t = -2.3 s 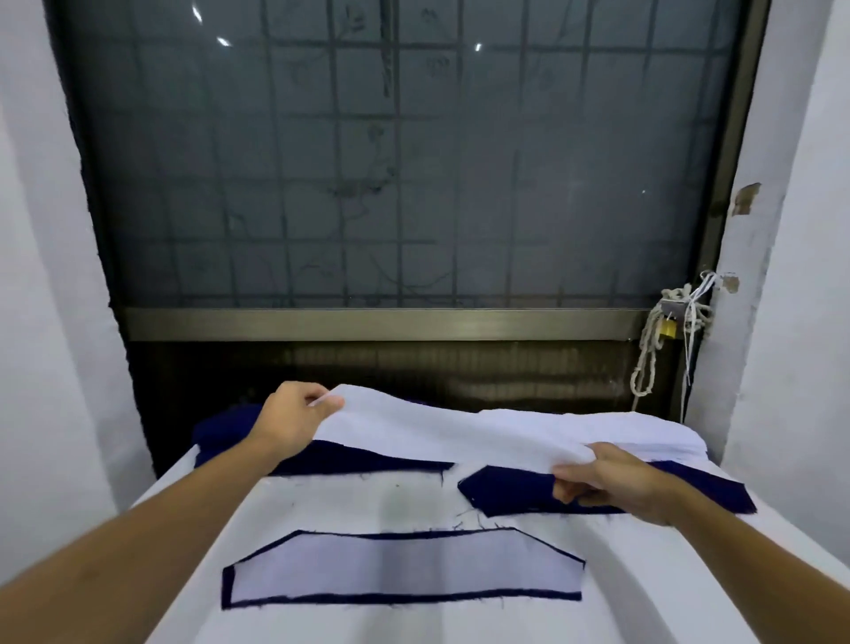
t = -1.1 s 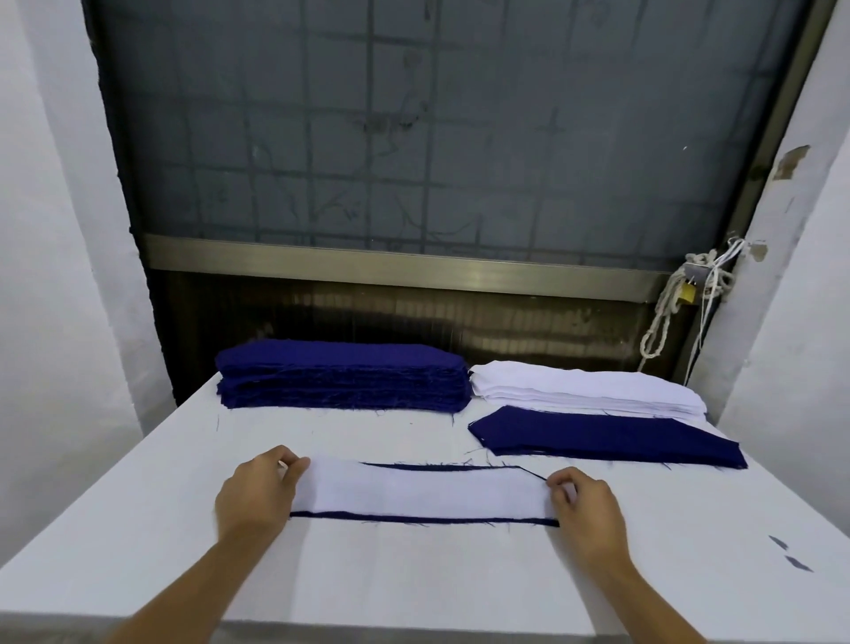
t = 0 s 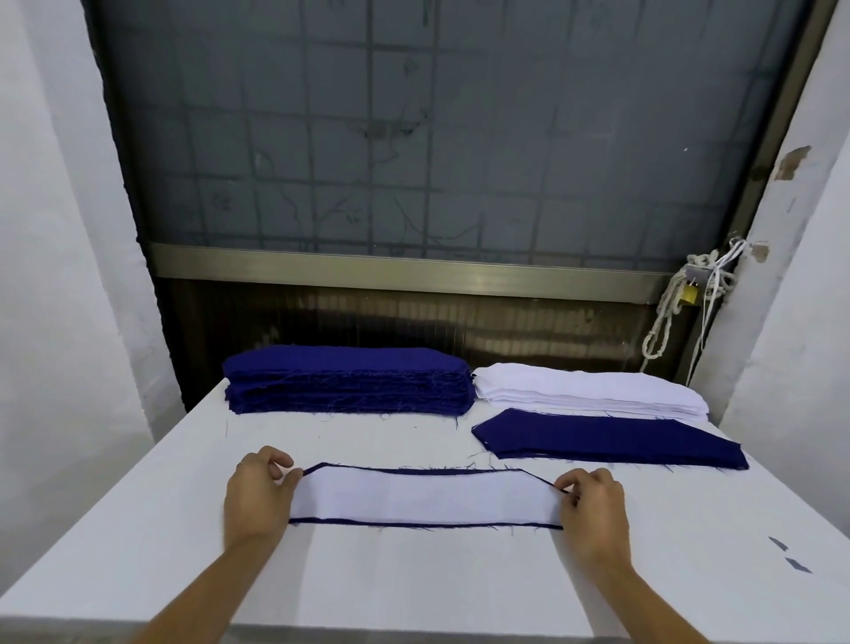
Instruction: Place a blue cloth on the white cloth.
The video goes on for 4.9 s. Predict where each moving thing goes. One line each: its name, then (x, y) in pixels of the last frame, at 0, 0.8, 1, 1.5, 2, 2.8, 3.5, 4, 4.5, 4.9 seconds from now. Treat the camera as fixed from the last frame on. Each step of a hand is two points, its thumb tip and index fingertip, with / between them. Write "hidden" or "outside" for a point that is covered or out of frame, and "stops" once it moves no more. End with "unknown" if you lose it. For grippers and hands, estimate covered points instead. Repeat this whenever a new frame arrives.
white cloth strip: (428, 498) (411, 516) stops
blue cloth strip: (348, 360) (348, 360) (348, 360) (355, 351) (370, 353) (371, 352) (429, 452) (433, 461) (420, 489) (410, 494)
left hand: (293, 471)/(290, 469) (288, 344)/(274, 340) (292, 354)/(278, 356) (297, 364)/(294, 363) (332, 377)/(337, 357) (358, 313)/(354, 317) (341, 443)/(337, 433) (304, 424)/(298, 442) (297, 459)/(279, 476) (286, 467)/(267, 491)
right hand: (580, 497)/(557, 488) (451, 362)/(450, 363) (439, 351)/(442, 352) (422, 356)/(427, 350) (424, 362)/(428, 352) (412, 350)/(415, 348) (539, 462)/(548, 462) (547, 446)/(533, 451) (529, 457)/(538, 474) (530, 466)/(537, 481)

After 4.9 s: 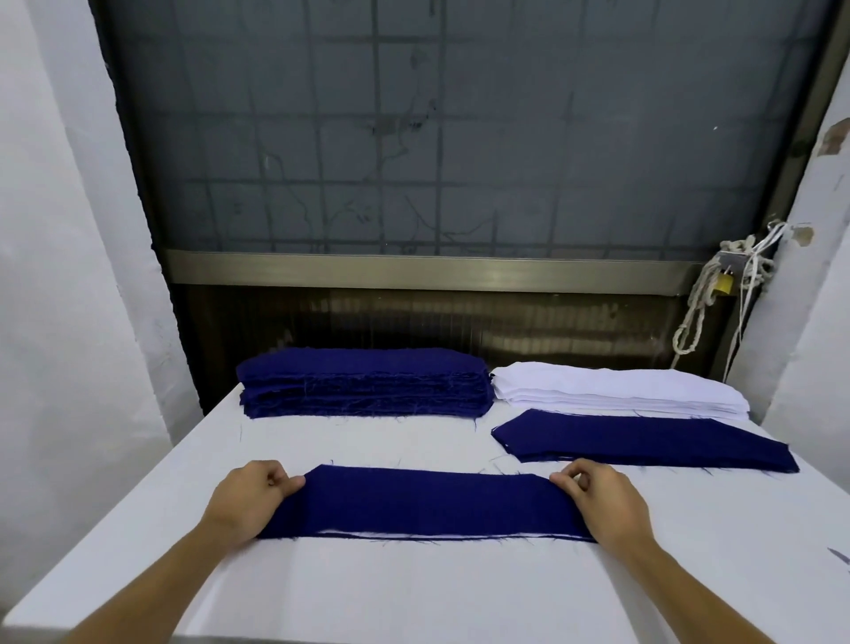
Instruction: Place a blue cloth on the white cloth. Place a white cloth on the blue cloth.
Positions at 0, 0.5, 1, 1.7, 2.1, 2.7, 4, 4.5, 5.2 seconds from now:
white cloth strip: (428, 536) (428, 536) (428, 536) (432, 539) (465, 510) (635, 450) (618, 444) (667, 445) hidden
blue cloth with white lining: (428, 539) (428, 539) (428, 539) (422, 539) (446, 515) (603, 478) (580, 479) hidden hidden
blue cloth strip: (428, 502) (425, 504) (428, 503) (423, 504) (451, 473) (611, 436) (593, 447) (636, 441) (636, 441)
left hand: (300, 473)/(280, 498) (297, 484)/(278, 499) (303, 473)/(281, 479) (293, 475)/(284, 500) (334, 440)/(331, 461) (515, 397)/(513, 411) (505, 405)/(503, 410) (429, 353)/(430, 354) (311, 362)/(303, 368)
right hand: (555, 472)/(563, 487) (552, 477)/(562, 488) (553, 484)/(560, 490) (565, 510)/(565, 501) (605, 473)/(603, 451) (777, 432)/(764, 408) (731, 437)/(717, 431) (536, 389)/(544, 401) (423, 355)/(428, 349)

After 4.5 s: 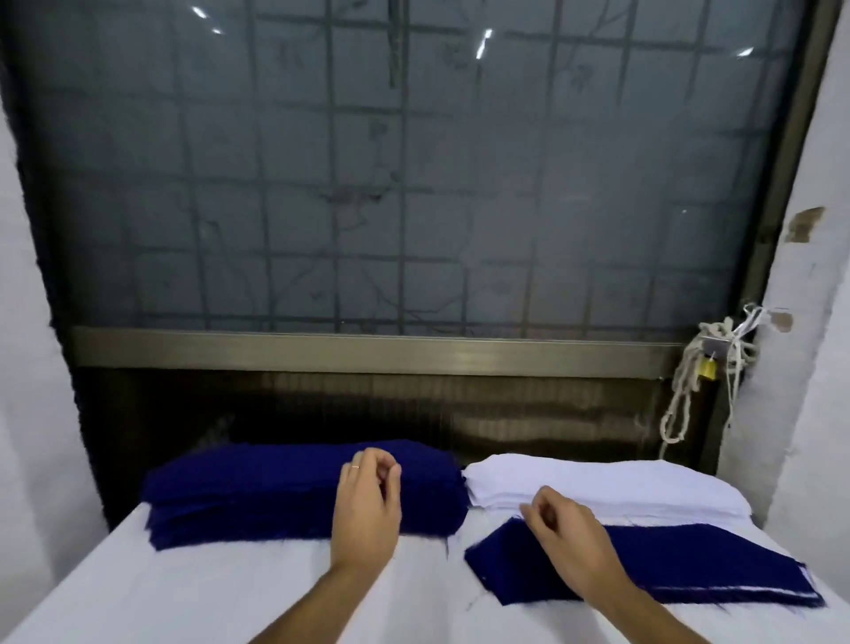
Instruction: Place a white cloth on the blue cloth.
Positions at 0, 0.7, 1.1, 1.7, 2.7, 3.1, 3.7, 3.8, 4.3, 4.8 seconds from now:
blue cloth strip: (299, 466) (314, 465) (302, 465) (313, 465) (295, 529) outside outside outside outside outside
left hand: (385, 462)/(386, 464) (240, 467)/(229, 476) (233, 464)/(225, 464) (266, 482)/(260, 477) (223, 484)/(226, 481) (253, 614)/(252, 605) (230, 641)/outside outside (338, 561)/(298, 584) (476, 475)/(485, 445)
right hand: (514, 503)/(524, 520) (380, 454)/(386, 444) (378, 459)/(383, 448) (378, 464)/(381, 451) (410, 514)/(415, 529) (534, 610)/outside outside outside (606, 593)/(624, 605) (630, 527)/(637, 538)

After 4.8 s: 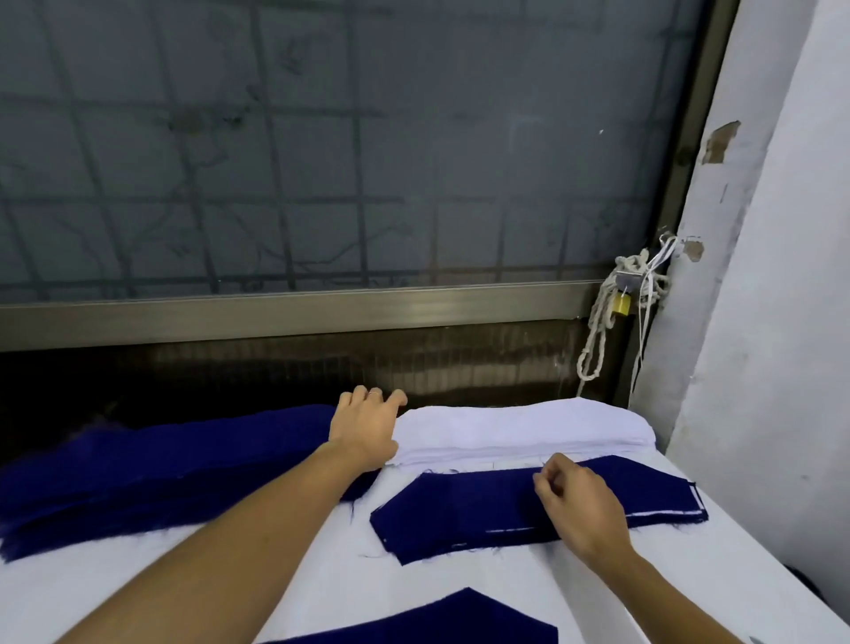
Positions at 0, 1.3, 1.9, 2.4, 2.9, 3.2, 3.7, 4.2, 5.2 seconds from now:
white cloth strip: (521, 425) (416, 410) (345, 442) (306, 549) (338, 643) outside outside outside hidden
left hand: (389, 435)/(400, 403) (385, 421)/(389, 366) (190, 391)/(190, 413) (60, 575)/(52, 598) outside outside outside outside (421, 420)/(407, 418)
right hand: (540, 473)/(545, 483) (396, 433)/(402, 448) (384, 505)/(415, 526) (451, 596)/(479, 637) (504, 632)/outside outside (531, 637)/outside (540, 627)/(529, 602) (505, 433)/(502, 422)

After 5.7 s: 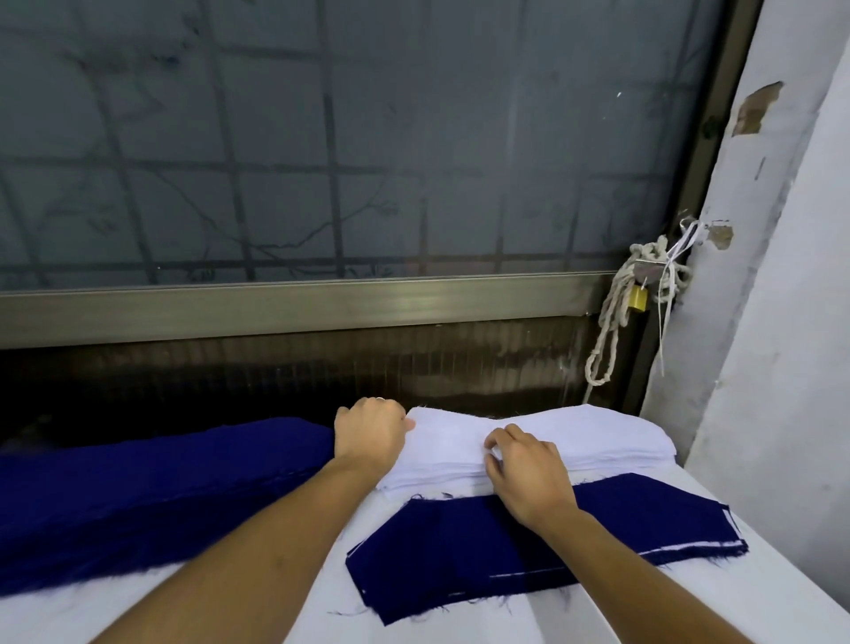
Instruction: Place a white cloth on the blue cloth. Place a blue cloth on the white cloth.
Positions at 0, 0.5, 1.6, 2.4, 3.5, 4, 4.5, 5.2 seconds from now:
white cloth strip: (518, 432) (526, 433) (471, 429) (304, 563) outside outside outside outside
left hand: (406, 414)/(391, 430) (408, 410)/(406, 413) (419, 408)/(414, 413) (53, 502)/(62, 524) outside outside outside outside
right hand: (484, 446)/(484, 433) (478, 454)/(484, 427) (454, 425)/(456, 414) (456, 573)/(469, 600) outside outside outside (340, 503)/(331, 503)

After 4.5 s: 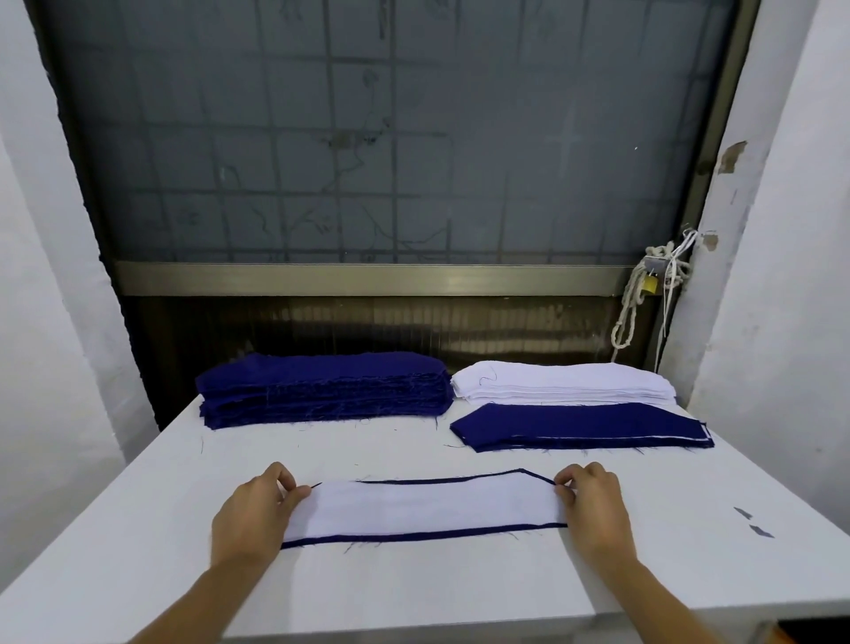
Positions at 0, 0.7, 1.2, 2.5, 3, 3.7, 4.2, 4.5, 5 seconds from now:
blue cloth strip: (324, 368) (324, 368) (337, 370) (335, 368) (315, 367) (352, 388) (418, 428) (431, 466) (427, 507)
left hand: (302, 483)/(287, 497) (262, 362)/(256, 364) (260, 365)/(252, 366) (285, 361)/(292, 347) (316, 339)/(316, 337) (282, 364)/(281, 353) (310, 399)/(306, 404) (318, 442)/(294, 464) (308, 475)/(274, 515)
right hand: (573, 488)/(560, 484) (455, 382)/(449, 383) (420, 368)/(415, 371) (392, 370)/(389, 367) (317, 347)/(315, 334) (429, 374)/(431, 368) (544, 411)/(541, 430) (552, 450)/(557, 469) (549, 473)/(550, 482)

